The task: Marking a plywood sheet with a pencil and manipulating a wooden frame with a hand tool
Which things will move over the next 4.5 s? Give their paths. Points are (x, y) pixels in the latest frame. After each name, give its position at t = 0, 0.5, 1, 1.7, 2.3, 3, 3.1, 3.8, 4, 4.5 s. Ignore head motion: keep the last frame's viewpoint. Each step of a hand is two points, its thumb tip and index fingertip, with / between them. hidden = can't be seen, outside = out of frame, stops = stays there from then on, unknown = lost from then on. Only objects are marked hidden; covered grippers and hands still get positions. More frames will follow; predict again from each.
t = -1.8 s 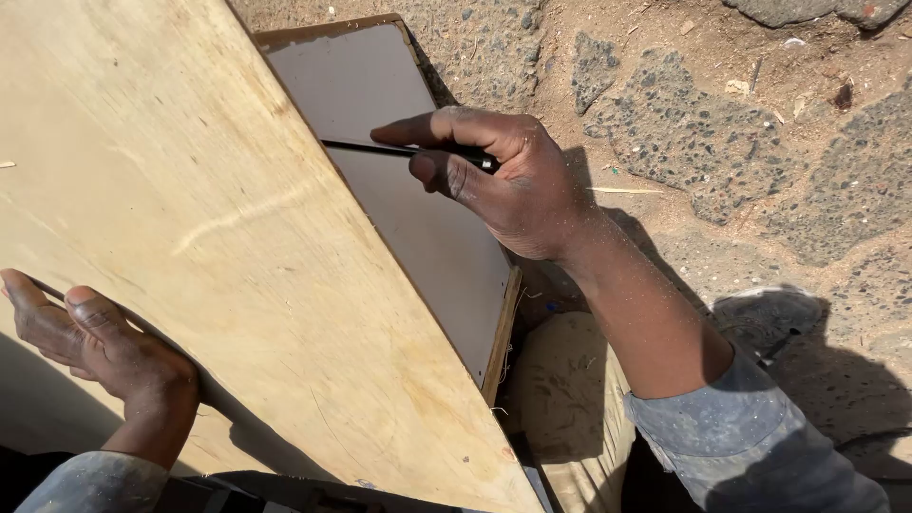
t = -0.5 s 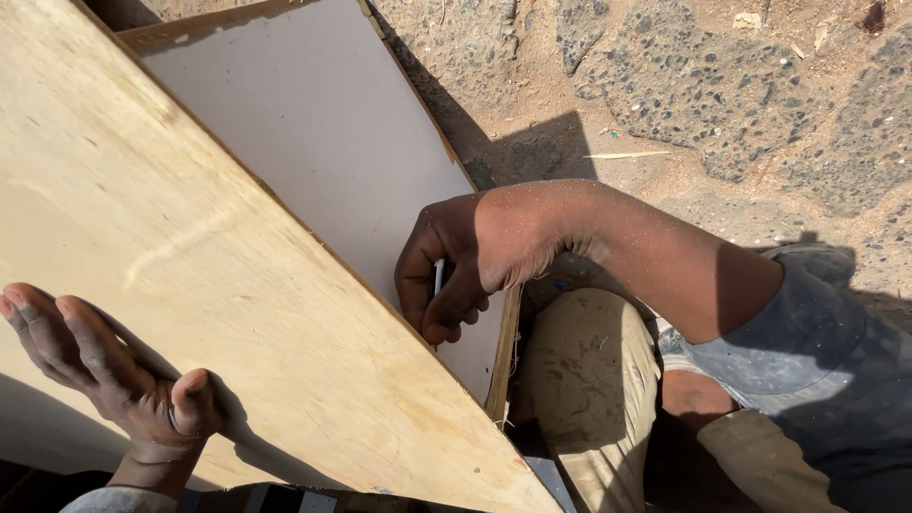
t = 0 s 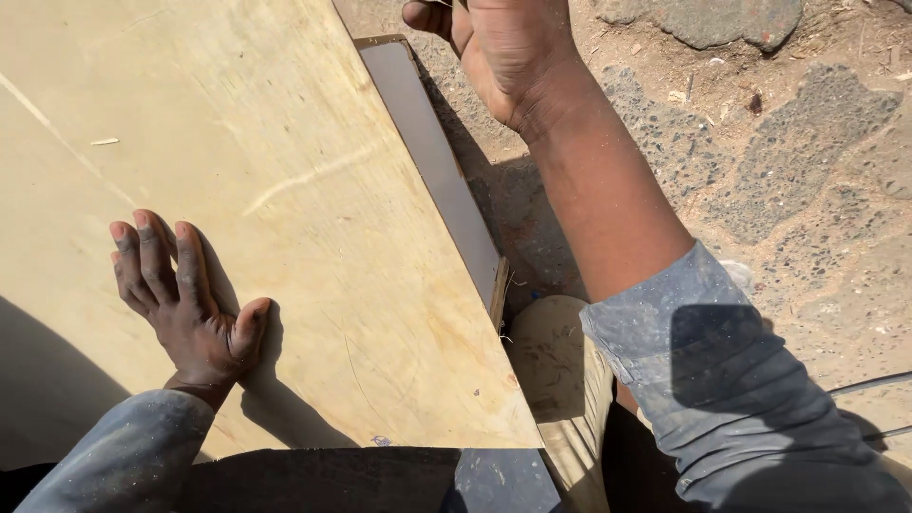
thin plywood sheet: (200, 214) (29, 296) hidden hidden outside hidden hidden hidden hidden outside
dark pencil: (468, 258) (481, 277) hidden hidden hidden hidden hidden hidden hidden hidden
left hand: (265, 303)/(183, 229) (202, 327)/(111, 240) unknown

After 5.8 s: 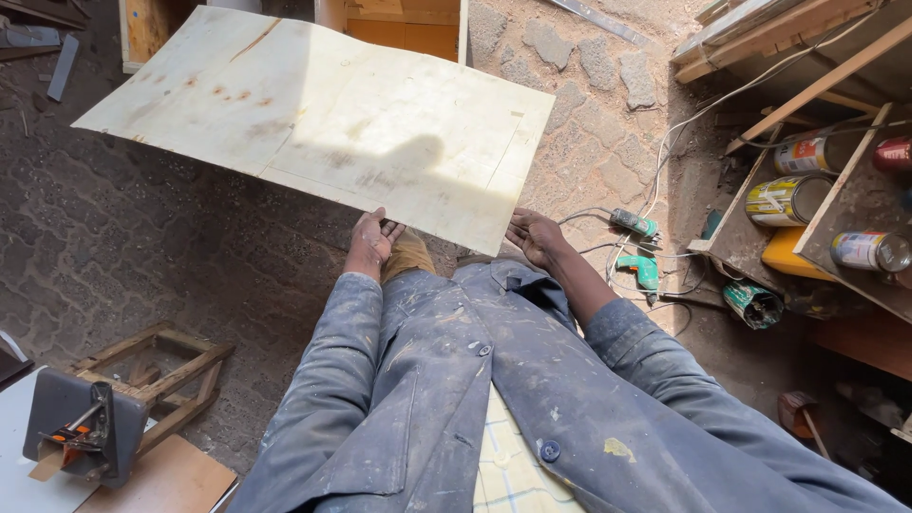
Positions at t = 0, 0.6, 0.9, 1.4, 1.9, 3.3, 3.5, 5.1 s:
thin plywood sheet: (335, 121) (353, 115) (364, 111) (366, 107) (377, 111) (380, 128) (368, 116) outside
left hand: (382, 209)/(370, 210) (392, 214)/(392, 214) (394, 208)/(396, 217) (395, 207)/(399, 222) (386, 225)/(387, 223) (354, 303)/(350, 304) (350, 304)/(348, 305) (153, 29)/(160, 25)
right hand: (509, 216)/(512, 209) (522, 211)/(524, 199) (523, 208)/(526, 193) (522, 202)/(526, 188) (523, 195)/(529, 184) (521, 178)/(527, 181) (524, 172)/(529, 176) unknown

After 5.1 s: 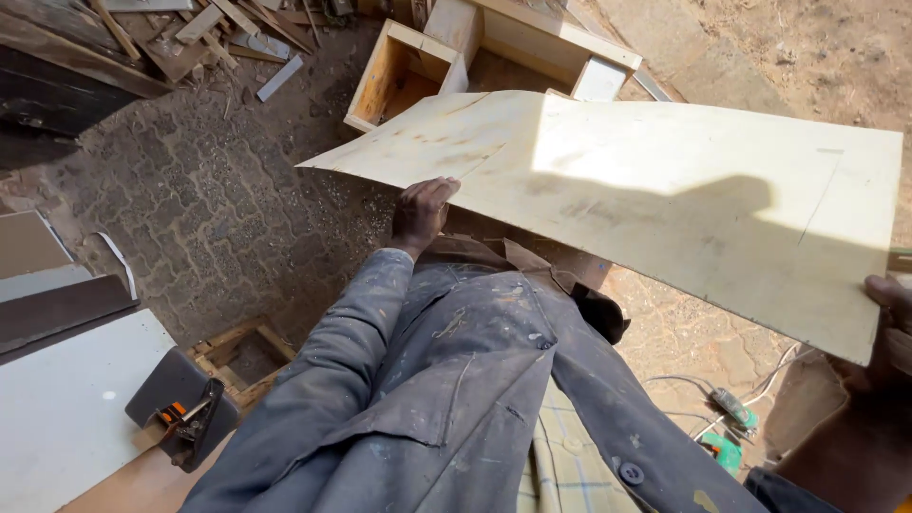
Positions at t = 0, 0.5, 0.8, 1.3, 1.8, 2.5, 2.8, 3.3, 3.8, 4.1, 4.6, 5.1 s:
thin plywood sheet: (627, 192) (590, 196) (556, 178) (469, 168) (461, 160) (482, 90) (509, 95) (485, 131) (491, 127) (491, 129) (491, 134) (492, 116)
dark pencil: hidden hidden hidden (777, 313) (789, 257) (716, 171) (689, 154) (550, 262) hidden hidden hidden (562, 140)
left hand: (453, 192)/(460, 190) (463, 150)/(458, 157) (448, 147)/(448, 153) (440, 140)/(452, 145) (438, 137)/(452, 143) (496, 32)/(502, 31) (490, 101)/(492, 73) (400, 144)/(387, 155) (421, 143)/(414, 160) (422, 143)/(417, 160) (425, 138)/(420, 158) (443, 141)/(421, 112)

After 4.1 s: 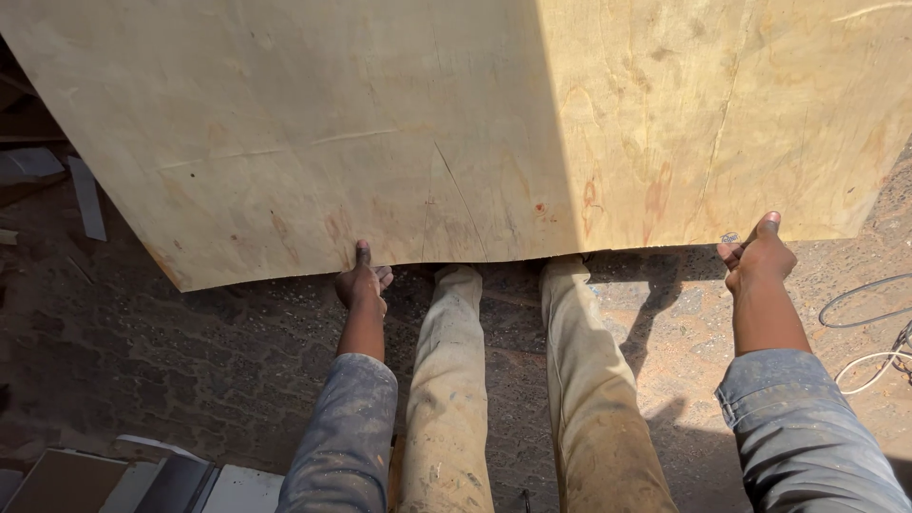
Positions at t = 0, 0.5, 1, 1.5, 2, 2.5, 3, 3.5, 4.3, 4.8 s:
thin plywood sheet: (463, 121) (465, 123) (461, 126) (462, 127) (451, 133) (456, 123) (453, 115) (444, 122) (459, 141) (462, 130)
dark pencil: hidden hidden (661, 104) (605, 82) (509, 136) (510, 142) (510, 143) (511, 146) (511, 143) (505, 141)
left hand: (362, 241)/(375, 262) (362, 238)/(378, 271) (397, 225)/(321, 211) (449, 199)/(366, 148) (444, 200)/(368, 147) (444, 201)/(369, 149) (452, 194)/(368, 150) (448, 176)/(366, 150) (449, 178)/(366, 151) (443, 190)/(365, 149)
right hand: (775, 213)/(757, 234) (775, 206)/(761, 234) (573, 164)/(650, 108) (515, 168)/(595, 89) (470, 232)/(500, 145) (471, 229)/(501, 147) (471, 231)/(501, 149) (472, 234)/(503, 150) stops

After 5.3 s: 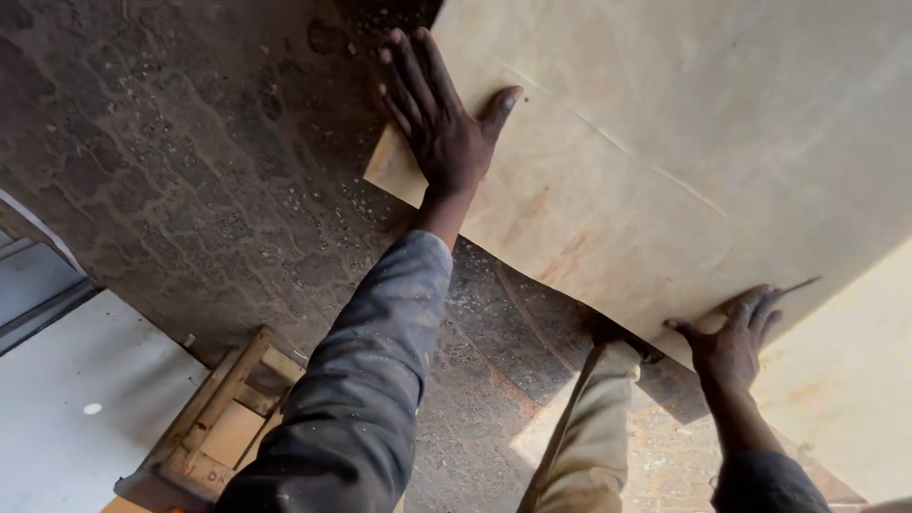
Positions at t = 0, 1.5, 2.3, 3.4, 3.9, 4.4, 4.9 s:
thin plywood sheet: (684, 185) (669, 168) (559, 148) (599, 134) (665, 126) (718, 100) (736, 102)
dark pencil: (791, 289) hidden hidden hidden hidden outside outside
left hand: (526, 95)/(433, 44) (556, 102)/(471, 52) (429, 177)/(409, 178) (428, 183)/(412, 180) (517, 184)/(461, 136) (513, 190)/(460, 129) (509, 202)/(464, 135)

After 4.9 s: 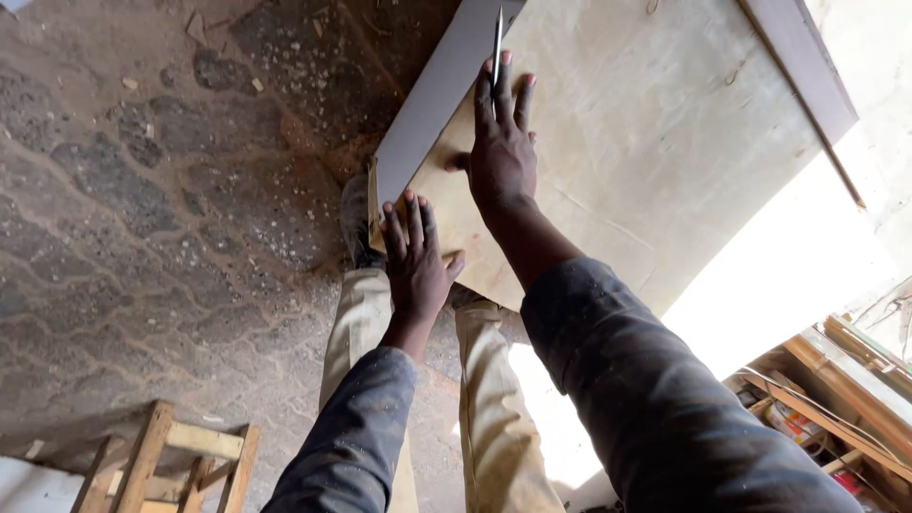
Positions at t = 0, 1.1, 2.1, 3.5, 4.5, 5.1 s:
thin plywood sheet: (648, 178) (625, 208) (592, 204) (678, 207) (689, 184) (660, 198)
dark pencil: (497, 47) hidden hidden (788, 272) (843, 206) (670, 376)
left hand: (464, 250)/(422, 198) (480, 219)/(422, 172) (488, 222)/(435, 172) (481, 246)/(425, 173) (476, 240)/(414, 164) (469, 239)/(410, 168)
right hand: (448, 164)/(487, 60) (586, 221)/(626, 201) (636, 318)/(624, 324) (730, 259)/(769, 264) (777, 201)/(843, 193) (684, 333)/(669, 360)

